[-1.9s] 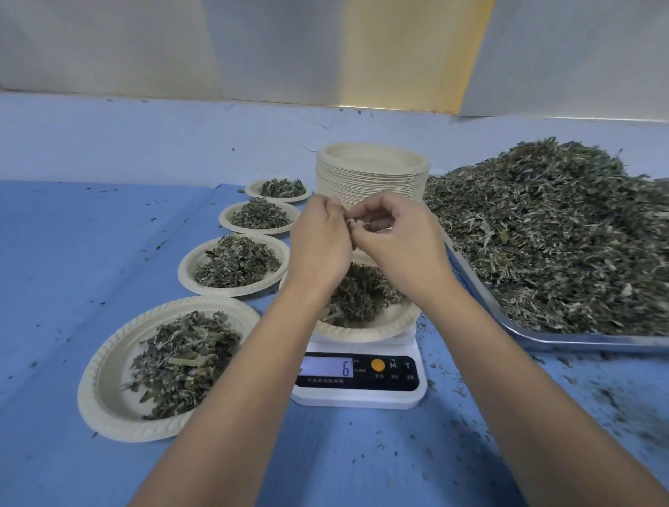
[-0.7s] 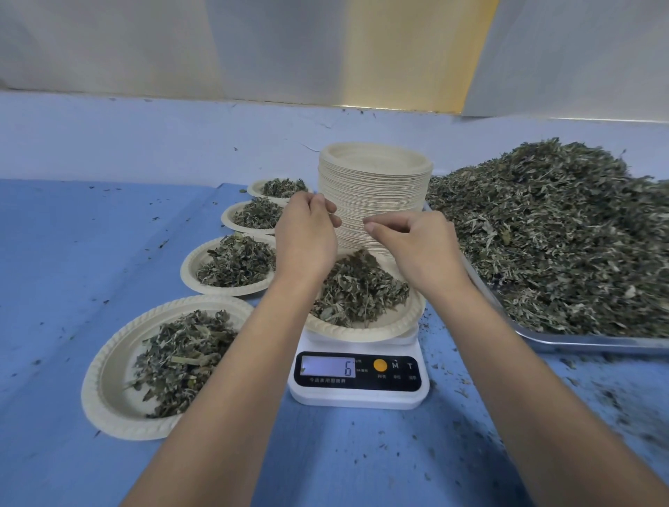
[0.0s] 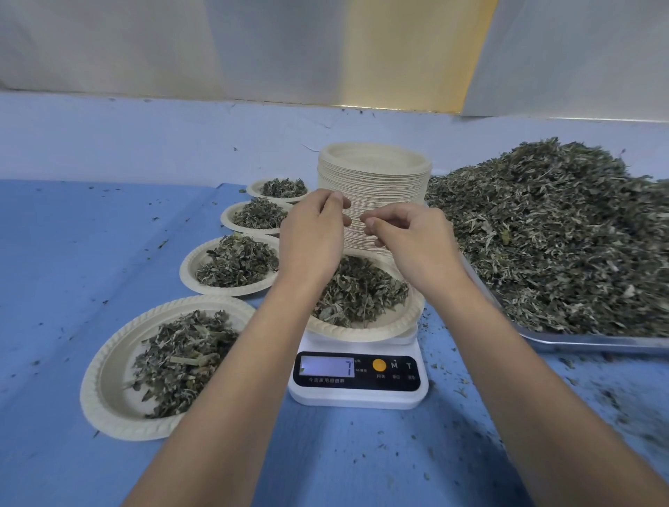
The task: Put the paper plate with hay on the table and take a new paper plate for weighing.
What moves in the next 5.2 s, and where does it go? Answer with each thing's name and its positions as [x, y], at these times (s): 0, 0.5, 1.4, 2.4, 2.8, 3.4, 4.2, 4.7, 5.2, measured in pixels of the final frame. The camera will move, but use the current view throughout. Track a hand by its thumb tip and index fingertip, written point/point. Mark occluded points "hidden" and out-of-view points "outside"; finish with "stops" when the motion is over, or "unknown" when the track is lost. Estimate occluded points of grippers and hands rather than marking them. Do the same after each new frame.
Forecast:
paper plate with hay: [361, 298] [361, 298] [357, 295] [246, 228] [189, 206] [188, 185] [209, 186] stops
left hand: [332, 191]/[353, 200] [323, 208]/[328, 182] [287, 237]/[292, 230] [186, 223]/[197, 210] [141, 217]/[139, 210] [175, 196]/[172, 199] [196, 188]/[198, 195] [203, 185]/[208, 192] [196, 187]/[205, 192]
right hand: [369, 215]/[359, 215] [380, 223]/[365, 208] [402, 256]/[386, 239] [297, 208]/[301, 192] [217, 214]/[216, 217] [232, 178]/[229, 178] [242, 174]/[233, 168] [242, 175]/[230, 167] [240, 179]/[226, 170]

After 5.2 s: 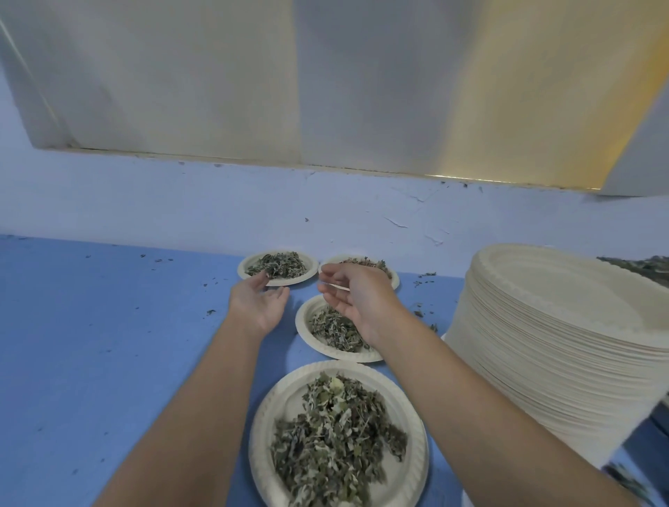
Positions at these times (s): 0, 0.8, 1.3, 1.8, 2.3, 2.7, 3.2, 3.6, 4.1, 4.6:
paper plate: [577, 292] [577, 292] [577, 292] [579, 287] [627, 269] [611, 352] outside outside outside outside
left hand: [268, 276]/[274, 278] [463, 317]/[505, 311] [482, 351]/[527, 341] [516, 372]/[565, 366] [533, 367]/[559, 357] [502, 373]/[519, 399] [521, 439]/[531, 499] [475, 434]/[467, 494] [472, 444]/outside outside
right hand: [335, 281]/[321, 271] [598, 311]/[582, 314] [621, 320]/[575, 300] [624, 327]/[580, 314] [658, 363]/[613, 318] outside outside outside outside outside

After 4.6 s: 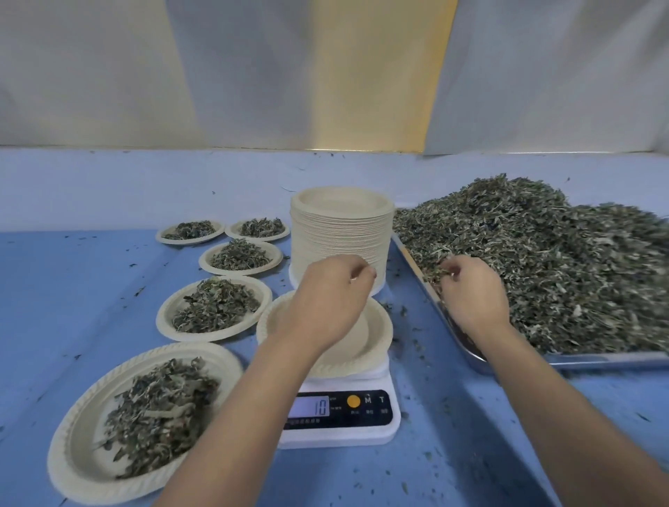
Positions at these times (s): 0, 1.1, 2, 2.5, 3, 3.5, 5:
handful of dried hay: hidden hidden hidden [469, 280] [486, 253] [364, 236] [292, 272]
left hand: [367, 264]/[364, 283] [421, 252]/[431, 267] [420, 261]/[426, 281] [415, 261]/[431, 274] [413, 266]/[432, 272] [325, 230]/[372, 230] [270, 243]/[290, 248]
right hand: [450, 274]/[447, 258] [436, 281]/[440, 256] [434, 289]/[435, 282] [462, 258]/[460, 264] [505, 221]/[491, 222] [381, 203]/[372, 206] [341, 233]/[329, 235]

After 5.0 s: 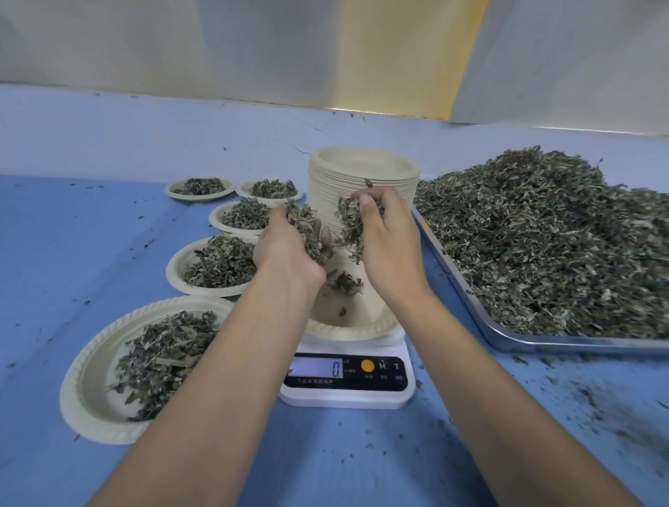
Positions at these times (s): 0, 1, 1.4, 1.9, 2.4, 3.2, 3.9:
handful of dried hay: [309, 232] [283, 216] stops
left hand: [288, 200]/[308, 207] [267, 183]/[295, 197] [270, 186]/[297, 199] [271, 188]/[296, 199] [270, 192]/[294, 201] stops
right hand: [366, 192]/[352, 195] [373, 201]/[354, 195] [380, 198]/[361, 194] [360, 208]/[342, 206] [357, 208]/[332, 209] [362, 210]/[340, 202] [349, 213]/[331, 207]

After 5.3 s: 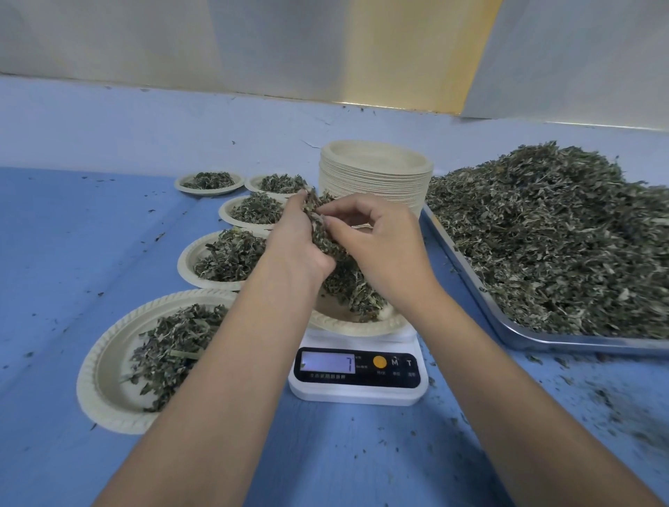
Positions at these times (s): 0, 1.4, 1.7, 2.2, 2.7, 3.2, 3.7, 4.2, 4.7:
handful of dried hay: [321, 225] [458, 217] [495, 249] [519, 271] hidden hidden hidden hidden hidden
left hand: [312, 186]/[337, 201] [446, 188]/[455, 203] [493, 215]/[486, 232] [508, 214]/[522, 229] [522, 218]/[551, 239] [508, 229]/[522, 216] [449, 215]/[473, 206] [290, 220]/[308, 203] [294, 243]/[305, 234]
right hand: [326, 218]/[317, 211] [492, 204]/[483, 200] [538, 237]/[509, 226] [553, 239]/[537, 235] [553, 240]/[543, 219] [524, 232]/[516, 211] [460, 226]/[451, 206] [410, 240]/[396, 222] [407, 247]/[392, 228]

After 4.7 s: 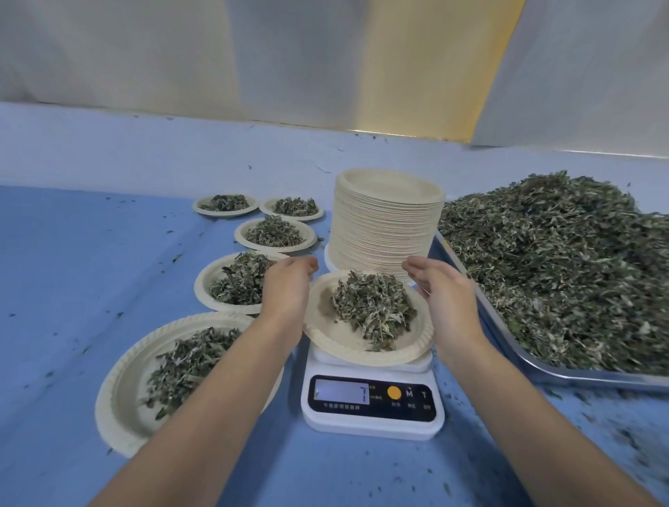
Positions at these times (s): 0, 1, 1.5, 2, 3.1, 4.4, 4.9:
paper plate: [368, 318] [203, 236] [180, 244] [180, 239] [189, 227] [188, 221] [188, 221]
left hand: [309, 268]/[319, 259] [150, 241]/[136, 235] [141, 244]/[148, 248] [163, 228]/[178, 227] [166, 217]/[167, 234] [309, 213]/[319, 191] [322, 217]/[332, 197]
right hand: [421, 274]/[405, 256] [281, 231]/[266, 223] [265, 234]/[245, 225] [264, 235]/[239, 226] [276, 239]/[252, 231] [386, 190]/[377, 185] [400, 194]/[383, 180]

